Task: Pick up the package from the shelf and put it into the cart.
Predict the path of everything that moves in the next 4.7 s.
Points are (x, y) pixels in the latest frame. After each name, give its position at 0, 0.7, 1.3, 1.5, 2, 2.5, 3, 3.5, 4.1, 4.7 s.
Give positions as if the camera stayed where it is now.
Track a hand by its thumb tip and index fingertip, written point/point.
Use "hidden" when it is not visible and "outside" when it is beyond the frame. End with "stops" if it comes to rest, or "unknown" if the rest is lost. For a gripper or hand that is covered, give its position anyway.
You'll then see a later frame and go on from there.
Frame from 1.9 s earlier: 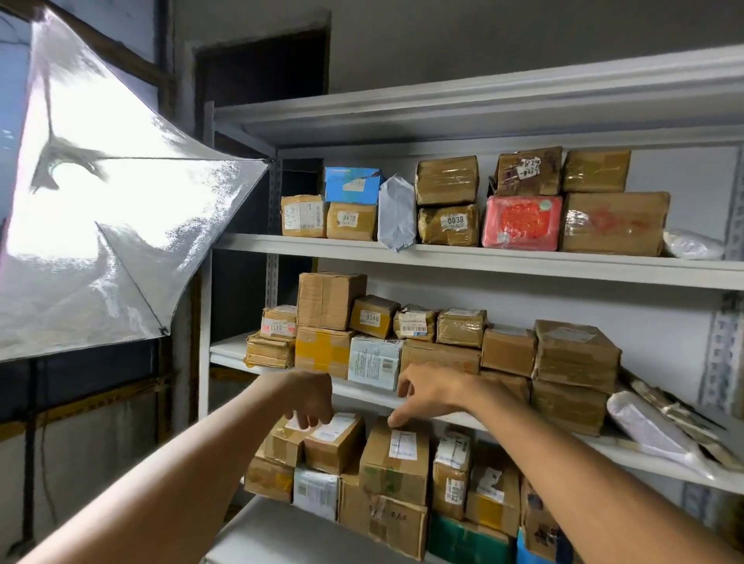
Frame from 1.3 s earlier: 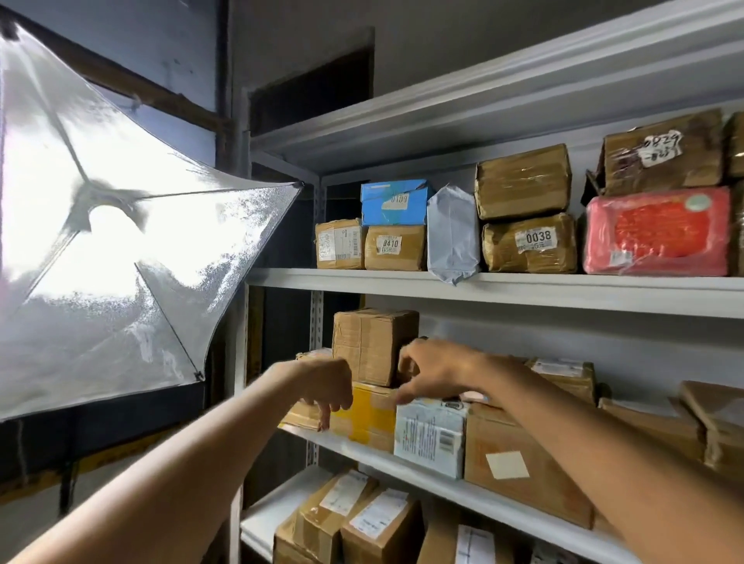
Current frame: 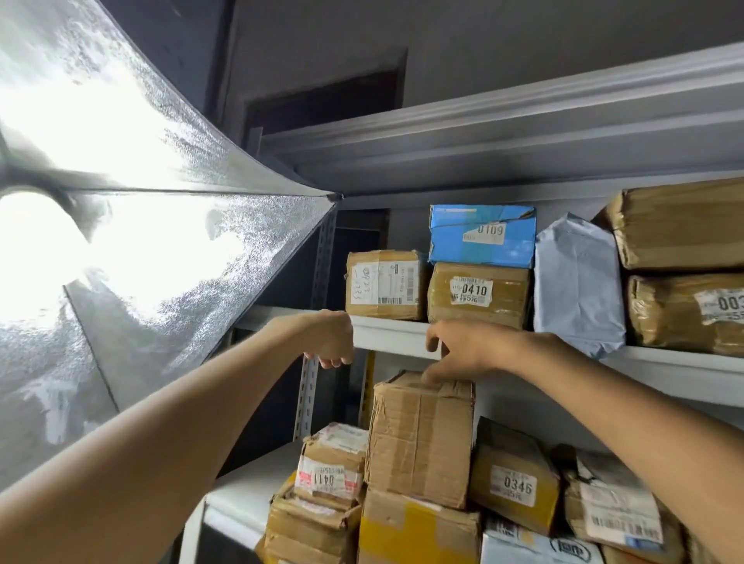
cardboard box with handwritten white label: (385, 285) (385, 285) (378, 286) (377, 287) (367, 262) (361, 285) (365, 277) (397, 254) (388, 253) (351, 275)
left hand: (349, 354)/(350, 357) (348, 316)/(345, 305) (369, 265)/(370, 245) (367, 263)/(363, 271) (348, 264)/(333, 266) (351, 311)/(345, 288) (351, 333)/(335, 278) (386, 317)/(360, 219) (365, 256)/(391, 264) (347, 295)/(333, 269)
right hand: (417, 376)/(423, 347) (387, 320)/(396, 301) (376, 293)/(417, 241) (373, 296)/(408, 240) (354, 266)/(387, 249) (354, 307)/(390, 281) (368, 326)/(399, 284) (443, 279)/(426, 263) (412, 245)/(421, 206) (366, 283)/(394, 270)

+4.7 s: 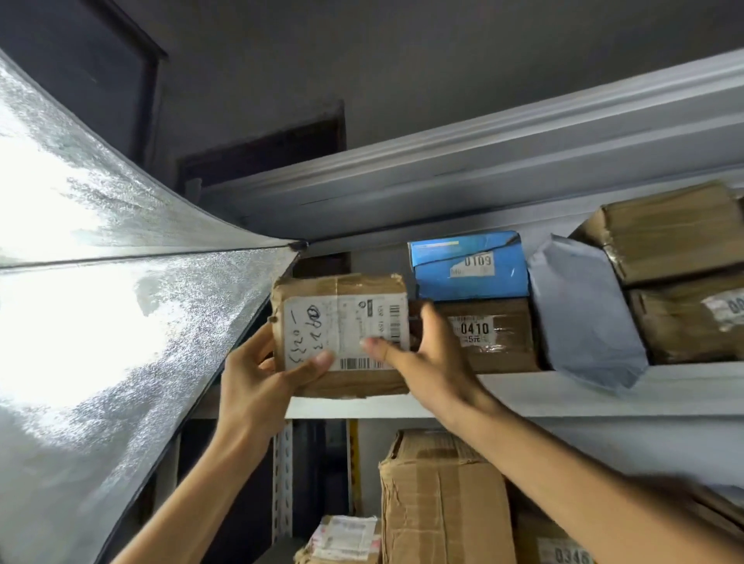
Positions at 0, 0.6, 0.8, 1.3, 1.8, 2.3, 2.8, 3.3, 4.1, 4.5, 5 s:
cardboard box with handwritten white label: (342, 335) (326, 333) (332, 334) stops
blue box labeled 0109: (468, 266) (468, 266) (468, 266) (468, 266) (468, 266) (467, 266) (463, 264) (461, 260) (504, 280) (536, 250) (497, 217)
left hand: (342, 361)/(318, 330) (324, 351)/(302, 333) (330, 348)/(307, 331) (333, 357)/(303, 334) (403, 326)/(394, 299) (439, 281)/(406, 258) (434, 241)/(422, 236) (432, 280)/(419, 266) (459, 378)/(420, 301) (522, 380)/(464, 254) (409, 246)/(429, 228)
right hand: (361, 341)/(389, 320) (354, 337)/(369, 317) (358, 341)/(375, 319) (358, 348)/(378, 324) (423, 312)/(437, 297) (493, 264)/(517, 237) (474, 238)/(512, 232) (483, 262)/(525, 228) (541, 362)/(558, 289) (595, 276)/(583, 263) (593, 179)/(576, 185)

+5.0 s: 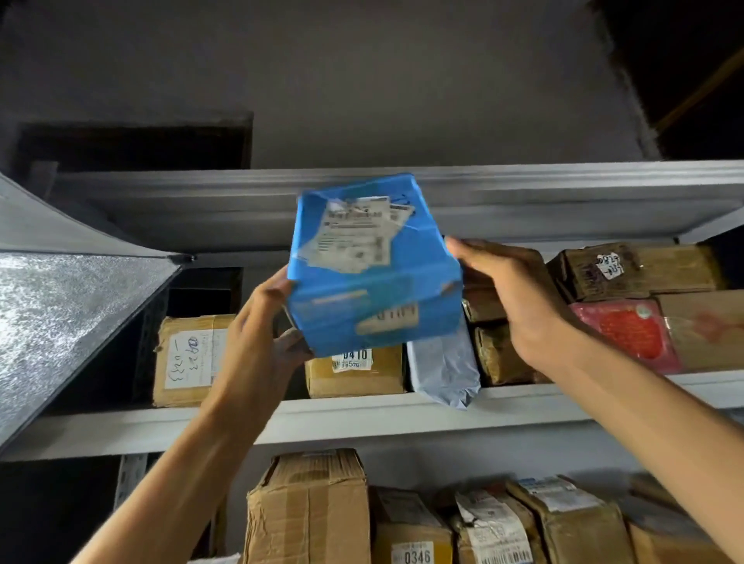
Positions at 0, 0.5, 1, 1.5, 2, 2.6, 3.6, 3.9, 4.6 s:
blue box labeled 0109: (372, 264) (351, 240) (235, 276) (225, 287) (236, 293) stops
left hand: (296, 279)/(317, 264) (295, 262)/(315, 247) (191, 296)/(175, 273) (189, 299)/(171, 281) (244, 315)/(210, 282) (347, 387)/(315, 354) (336, 367)/(318, 347) (332, 331)/(325, 361) (347, 419)/(319, 383)
right hand: (442, 245)/(432, 246) (408, 264)/(409, 231) (283, 299)/(307, 260) (263, 302)/(298, 263) (295, 314)/(319, 286) (403, 369)/(405, 346) (391, 330)/(410, 345) (394, 358)/(399, 362) (378, 411)/(402, 371)

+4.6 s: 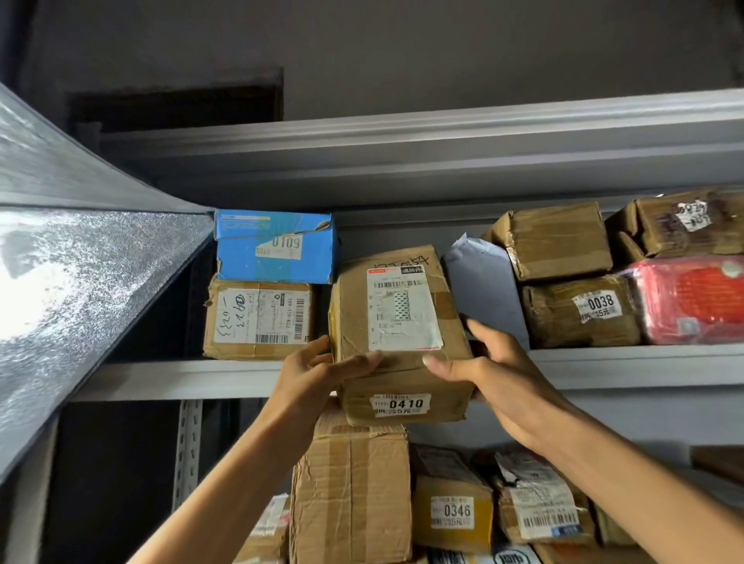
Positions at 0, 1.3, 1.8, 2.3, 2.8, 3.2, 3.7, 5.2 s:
cardboard box labeled 0410: (398, 334) (459, 279) (428, 274) (443, 188) (427, 308) (387, 321) (373, 315) (364, 318)
gray-blue plastic mailer package: (485, 291) (485, 291) (485, 291) (485, 291) (485, 291) (485, 291) (485, 291) (511, 299)
left hand: (390, 372)/(359, 339) (445, 383)/(359, 276) (378, 270)/(356, 255) (438, 227)/(410, 196) (406, 326)/(384, 269) (367, 330)/(334, 286) (354, 316)/(331, 295) (482, 331)/(449, 302)
right hand: (421, 366)/(447, 327) (484, 366)/(496, 300) (463, 300)/(479, 259) (477, 127)/(477, 160) (470, 302)/(456, 286) (409, 319)/(414, 307) (391, 322)/(406, 315) (532, 304)/(524, 282)

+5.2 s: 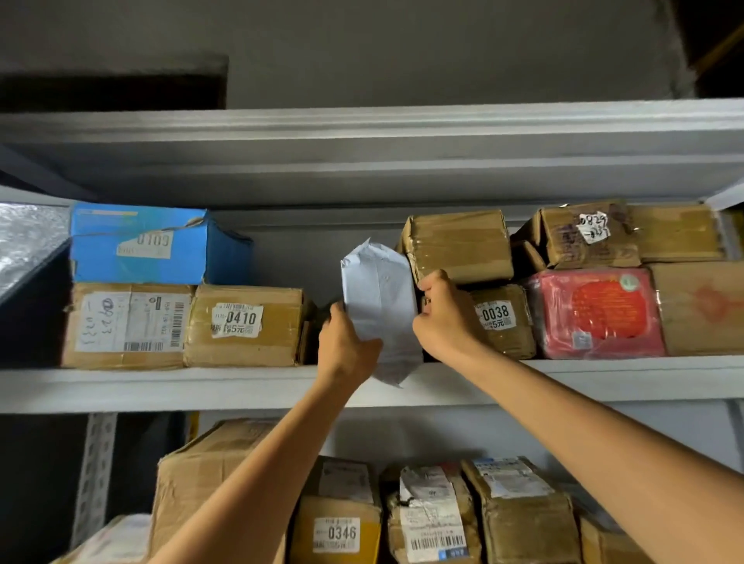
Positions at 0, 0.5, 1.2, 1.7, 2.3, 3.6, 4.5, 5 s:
gray-blue plastic mailer package: (381, 310) (386, 309) (370, 306) (374, 331) (399, 335) (395, 352) (475, 322) outside
left hand: (377, 341)/(349, 310) (370, 347)/(352, 307) (370, 353)/(353, 303) (397, 379)/(347, 302) (460, 374)/(421, 313) (336, 425)/(335, 359) (445, 429)/(395, 312) outside
right hand: (426, 314)/(422, 291) (430, 313)/(416, 288) (413, 282)/(412, 274) (369, 245)/(409, 272) (418, 290)/(462, 273) (452, 391)/(449, 315) (538, 459)/(544, 328) outside

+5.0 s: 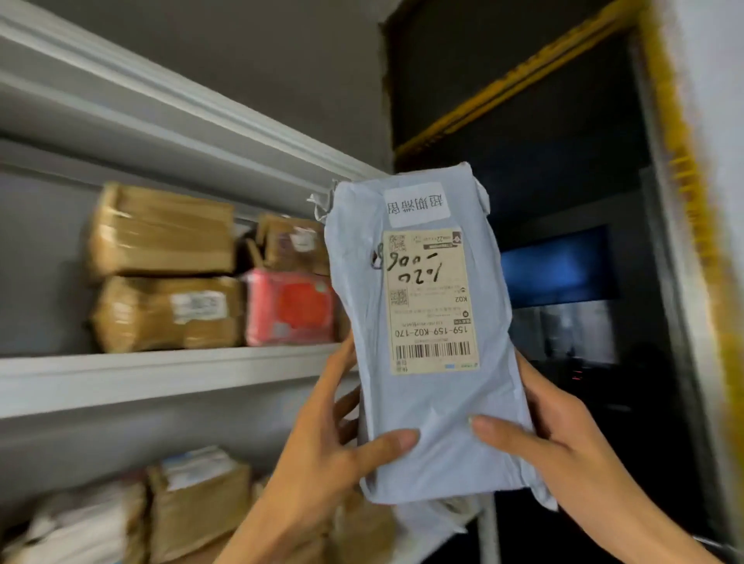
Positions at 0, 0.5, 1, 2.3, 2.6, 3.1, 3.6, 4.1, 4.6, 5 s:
gray-blue plastic mailer package: (428, 335) outside hidden hidden hidden hidden hidden hidden hidden hidden
left hand: (417, 435)/(370, 327) outside outside unknown
right hand: (472, 426)/(473, 339) outside unknown

